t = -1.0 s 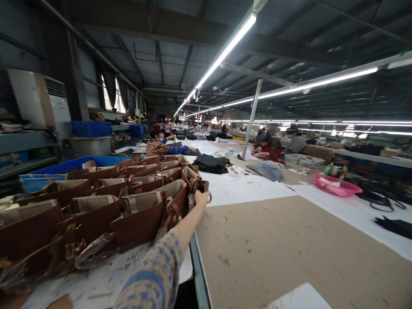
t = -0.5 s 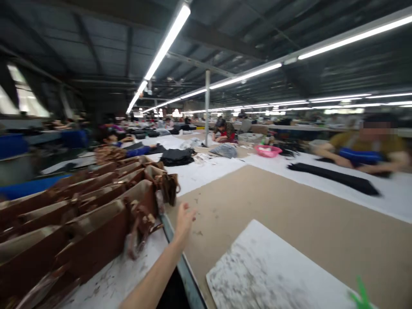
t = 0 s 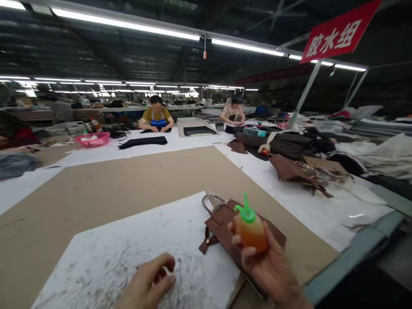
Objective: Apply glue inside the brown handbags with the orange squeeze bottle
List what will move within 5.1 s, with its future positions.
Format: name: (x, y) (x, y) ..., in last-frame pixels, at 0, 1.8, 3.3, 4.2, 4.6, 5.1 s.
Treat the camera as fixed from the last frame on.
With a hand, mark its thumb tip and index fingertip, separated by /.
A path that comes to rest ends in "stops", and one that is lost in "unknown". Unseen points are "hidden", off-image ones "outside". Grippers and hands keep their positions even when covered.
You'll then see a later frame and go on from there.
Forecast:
orange squeeze bottle with green nozzle: (251, 232) (203, 192) (168, 202) (159, 202) (162, 209) (161, 212)
brown handbag with loose lining: (233, 230) (160, 243) (150, 280) outside (118, 273) (133, 258)
left hand: (172, 280)/(175, 278) outside/(150, 304) (158, 234)/(156, 242) outside/(40, 274) (116, 270)/(114, 270) (141, 230)/(127, 236)
right hand: (260, 224)/(239, 218) (205, 186)/(190, 184) (173, 194)/(168, 189) (164, 191)/(154, 191) (164, 197)/(160, 196) (163, 198)/(160, 199)

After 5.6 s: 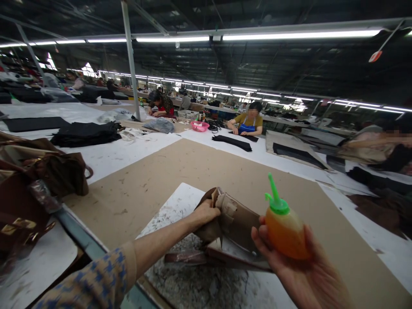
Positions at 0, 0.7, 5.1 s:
orange squeeze bottle with green nozzle: (286, 231) (283, 249) (257, 243)
brown handbag with loose lining: (225, 230) (203, 223) (195, 228)
left hand: (219, 214)/(223, 214) (218, 192)/(217, 189) (206, 223)/(212, 223)
right hand: (302, 222)/(281, 213) (295, 242)/(279, 228) (256, 241)/(261, 233)

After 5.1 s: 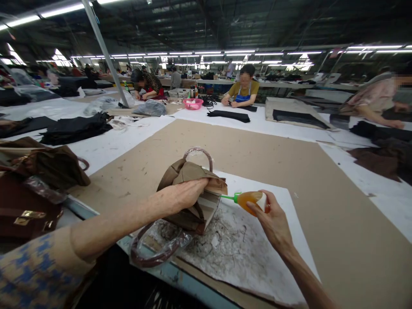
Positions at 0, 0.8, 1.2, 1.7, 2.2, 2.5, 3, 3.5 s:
orange squeeze bottle with green nozzle: (251, 202) (248, 203) (248, 208) (247, 218) (242, 235) (247, 242) (248, 249) (248, 258)
brown handbag with loose lining: (190, 197) (188, 202) (187, 206) (186, 207) stops
left hand: (199, 191)/(206, 191) (195, 199)/(202, 197) (191, 205)/(201, 201) (190, 207)/(198, 204) stops
right hand: (249, 200)/(256, 194) (247, 199)/(250, 196) (248, 204)/(250, 200) (247, 213)/(247, 210) (242, 229)/(242, 224) (247, 235)/(245, 228) (249, 240)/(247, 235) (247, 249)/(250, 240)

